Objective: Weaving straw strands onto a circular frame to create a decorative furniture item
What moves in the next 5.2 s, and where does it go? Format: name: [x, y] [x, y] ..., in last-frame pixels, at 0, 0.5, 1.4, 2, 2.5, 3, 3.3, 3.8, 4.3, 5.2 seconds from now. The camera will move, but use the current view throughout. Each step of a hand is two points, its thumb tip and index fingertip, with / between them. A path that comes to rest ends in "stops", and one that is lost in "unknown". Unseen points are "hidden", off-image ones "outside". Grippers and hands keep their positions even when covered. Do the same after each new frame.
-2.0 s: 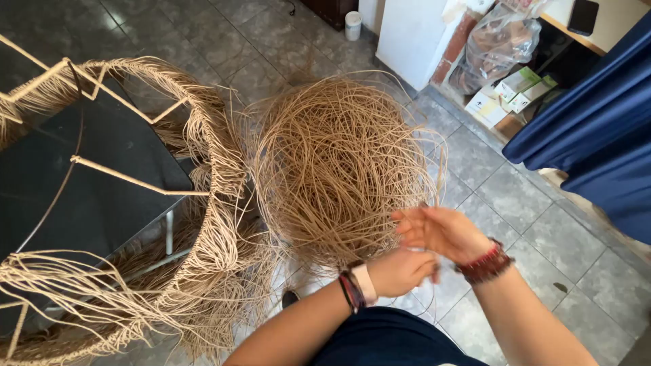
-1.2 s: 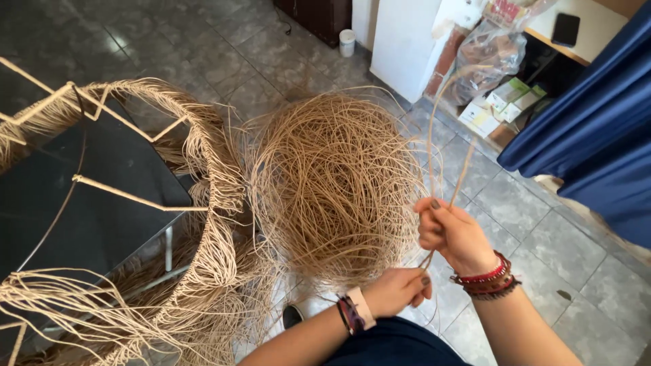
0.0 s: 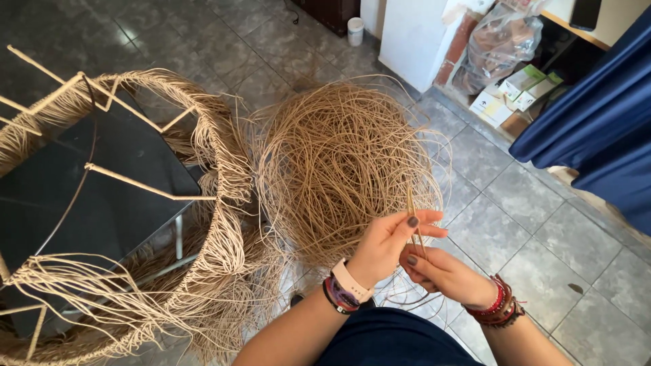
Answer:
long tan straw strand: [420, 242] [450, 243] [383, 241] [278, 266] [200, 309] [139, 343] [124, 322] [93, 267] [93, 251] [68, 245]
left hand: [417, 218]/[438, 217] [399, 243]/[404, 260] [297, 281]/[303, 279] [226, 344]/[225, 338] outside/[154, 348] outside/[114, 339] outside [62, 310]/[69, 300] [55, 301]/[62, 291] [111, 236]/[61, 228]
right hand: [408, 258]/[407, 272] [473, 254]/[464, 263] [454, 229]/[460, 235] [340, 236]/[346, 233] [235, 278]/[245, 278] [160, 318]/[168, 315] [154, 271]/[158, 275] [121, 220]/[114, 233] [129, 201]/[122, 210] [75, 220]/[86, 217]

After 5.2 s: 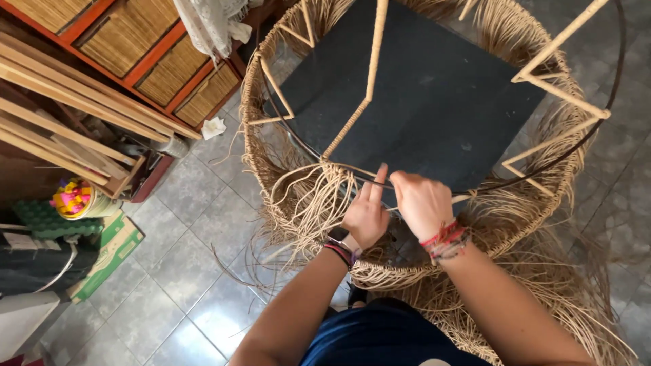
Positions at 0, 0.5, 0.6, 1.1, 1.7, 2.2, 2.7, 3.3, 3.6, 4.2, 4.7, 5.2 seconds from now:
long tan straw strand: [364, 178] [401, 208] [404, 206] [395, 201] [386, 210] [372, 204] [371, 204] [367, 201] stops
left hand: [380, 208]/[383, 168] [390, 242]/[403, 237] [396, 217]/[401, 219] [399, 246]/[397, 232] [391, 274]/[392, 285] [372, 247]/[373, 260] [374, 248]/[376, 260] [366, 224]/[371, 235] [363, 241]/[367, 247] [363, 252]/[370, 259] [366, 258]/[361, 276] [359, 237]/[365, 248]
right hand: [395, 181]/[399, 187] [396, 251]/[393, 236] [401, 236]/[404, 238] [407, 223]/[400, 226] [390, 220]/[384, 222] [375, 218]/[368, 221] [374, 216]/[369, 226] [372, 216]/[366, 219] [371, 216]/[363, 220] stops

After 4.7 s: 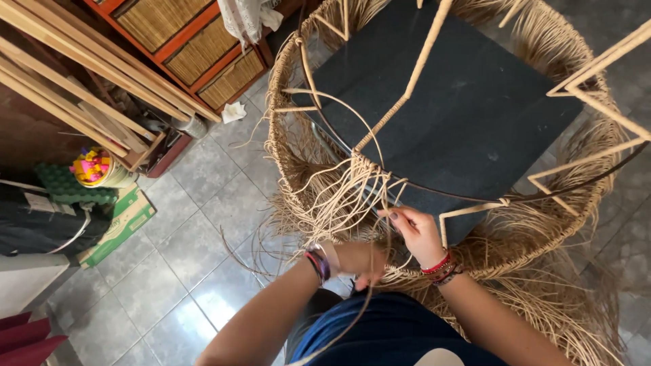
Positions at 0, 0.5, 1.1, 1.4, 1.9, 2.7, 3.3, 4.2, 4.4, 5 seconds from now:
long tan straw strand: [387, 199] [386, 198] [390, 199] [394, 194] [397, 180] [387, 196] [369, 195] [372, 184] [367, 190] hidden
left hand: [384, 257]/[378, 274] [378, 236]/[382, 248] [381, 237]/[378, 218] [392, 191]/[386, 189] [393, 138]/[392, 140] [378, 220]/[388, 227] [365, 239]/[370, 224] [375, 184]/[382, 195] [363, 209]/[365, 210] [375, 247]/[383, 242]
right hand: [391, 214]/[382, 216] [393, 216]/[385, 214] [395, 216]/[384, 216] [403, 212]/[399, 207] [402, 229]/[392, 229] [404, 222]/[406, 218] [389, 180]/[385, 174] [382, 178]/[380, 166] [378, 181]/[381, 162] [385, 258]/[391, 228]

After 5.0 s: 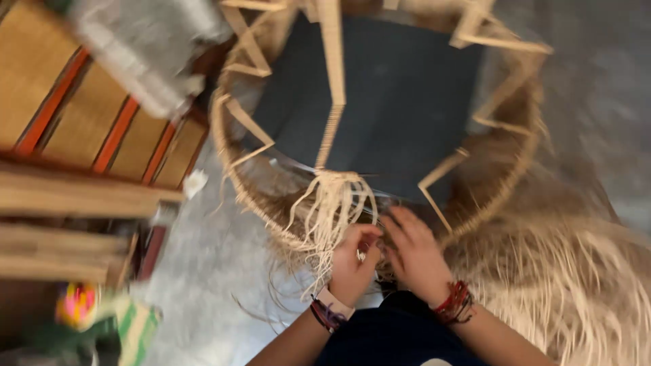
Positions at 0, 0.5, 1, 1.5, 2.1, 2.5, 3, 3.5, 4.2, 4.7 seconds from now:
left hand: [376, 242]/[380, 235] [515, 346]/[525, 344] outside outside outside outside outside outside outside outside
right hand: [389, 247]/[382, 219] outside/[530, 361] outside outside outside outside outside outside outside outside

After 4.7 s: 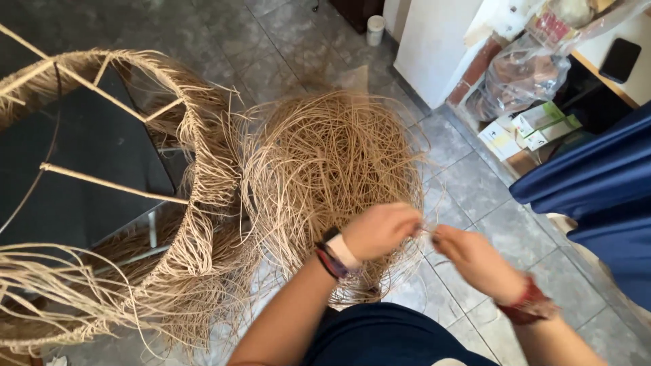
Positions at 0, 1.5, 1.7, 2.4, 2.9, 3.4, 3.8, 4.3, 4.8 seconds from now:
long tan straw strand: [426, 230] [468, 238] [451, 234] [441, 228] [387, 208] [394, 197] [404, 202] [402, 210] [416, 218]
left hand: [412, 222]/[408, 232] [395, 202]/[392, 214] [434, 223]/[428, 230] [422, 217]/[428, 220] [380, 209]/[381, 214] [390, 197]/[389, 200] [382, 205]/[379, 211] [368, 198]/[371, 209] [346, 214]/[348, 215]
right hand: [436, 240]/[438, 250] [505, 257]/[491, 257] [475, 243]/[461, 240] [456, 237]/[448, 238] [397, 216]/[395, 226] [398, 211]/[393, 215] [425, 223]/[426, 232] [424, 224]/[419, 227] [447, 228]/[440, 235]

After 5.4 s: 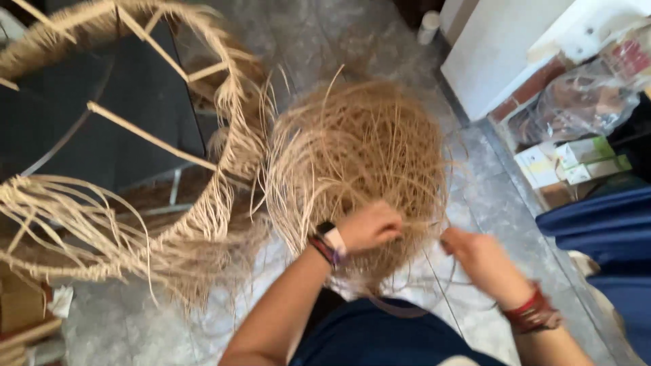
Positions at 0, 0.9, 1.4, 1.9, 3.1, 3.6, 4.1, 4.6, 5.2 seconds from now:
long tan straw strand: [425, 226] [407, 227] [397, 208] [370, 193] [368, 174] [351, 181] [371, 160] [386, 158] [398, 169]
left hand: [399, 232]/[396, 235] [403, 212]/[397, 216] [386, 234]/[390, 210] [355, 228]/[356, 215] [358, 215]/[353, 204] [357, 208]/[356, 204] [355, 241]/[349, 225] [369, 188]/[372, 187] [392, 187]/[371, 151]
right hand: [444, 244]/[446, 253] [416, 231]/[412, 226] [409, 223]/[408, 233] [390, 207]/[389, 219] [395, 171]/[403, 180] [374, 185]/[373, 187] [383, 157]/[387, 166] [409, 155]/[425, 163] [428, 169]/[435, 177]

